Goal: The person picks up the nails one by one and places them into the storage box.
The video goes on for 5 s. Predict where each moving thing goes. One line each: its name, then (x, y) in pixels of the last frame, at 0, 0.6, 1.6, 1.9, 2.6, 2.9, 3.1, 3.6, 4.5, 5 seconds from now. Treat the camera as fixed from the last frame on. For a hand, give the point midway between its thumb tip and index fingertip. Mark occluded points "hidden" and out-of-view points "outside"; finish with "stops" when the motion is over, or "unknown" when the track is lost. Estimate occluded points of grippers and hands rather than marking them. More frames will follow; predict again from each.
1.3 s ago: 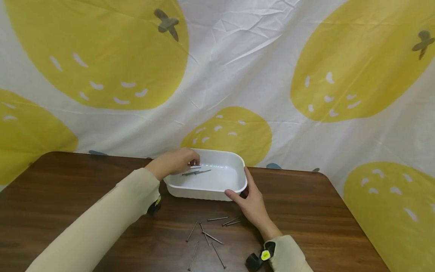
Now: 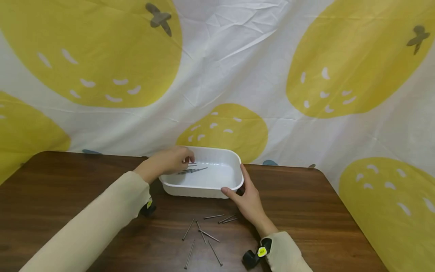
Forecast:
metal nail: (188, 230) (188, 230) (188, 230) (186, 226) (187, 224) (187, 223) (184, 217) (180, 209) (183, 209) (184, 200)
left hand: (195, 163) (190, 182) (194, 221) (190, 222) (187, 221) (187, 219) (187, 213) (185, 203) (189, 202) (190, 201)

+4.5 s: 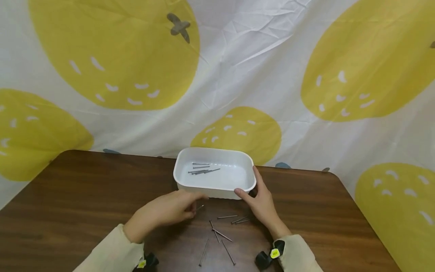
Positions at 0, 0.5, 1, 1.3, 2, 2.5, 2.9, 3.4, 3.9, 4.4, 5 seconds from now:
metal nail: (198, 209) (199, 200) (200, 191) (203, 171) (202, 162) (202, 167) (201, 168) (195, 170) stops
left hand: (203, 201) (204, 201) (205, 188) (210, 169) (205, 160) (203, 164) (200, 165) (201, 164) (202, 169) (194, 184) (208, 230)

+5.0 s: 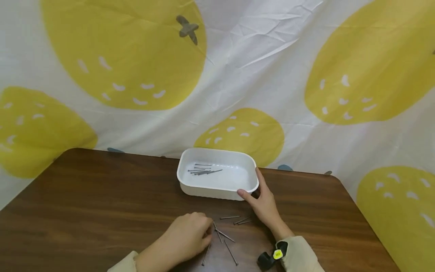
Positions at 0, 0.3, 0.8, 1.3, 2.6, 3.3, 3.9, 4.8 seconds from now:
metal nail: (206, 254) (208, 245) hidden hidden (209, 184) (207, 173) (204, 174) (204, 174)
left hand: (211, 230) (211, 238) (209, 236) (207, 236) (212, 181) (211, 169) (208, 171) (204, 172)

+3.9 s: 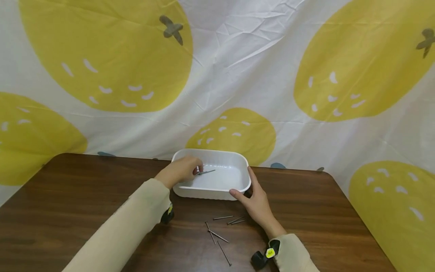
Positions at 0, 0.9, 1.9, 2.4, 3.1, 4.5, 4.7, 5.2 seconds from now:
left hand: (201, 171) (197, 172) (207, 171) (207, 186) (215, 221) (217, 230) (218, 228) (215, 224)

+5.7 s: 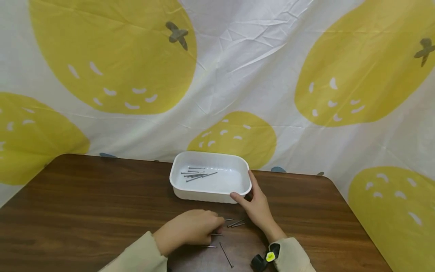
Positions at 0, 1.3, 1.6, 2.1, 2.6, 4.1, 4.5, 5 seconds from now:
metal nail: (215, 234) (209, 201) (212, 180) (210, 174) (211, 175) (204, 179) stops
left hand: (214, 229) (213, 198) (214, 179) (213, 170) (213, 174) (213, 175) (207, 185) (220, 209)

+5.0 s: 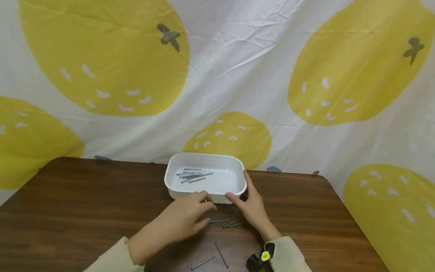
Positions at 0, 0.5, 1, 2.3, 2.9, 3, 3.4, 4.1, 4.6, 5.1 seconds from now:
metal nail: (203, 263) (203, 263) (208, 260) hidden (213, 232) (213, 227) (216, 203) (217, 177) stops
left hand: (215, 210) (215, 234) (213, 249) (207, 250) (214, 229) (213, 225) (215, 203) (220, 175) (217, 174) (216, 176)

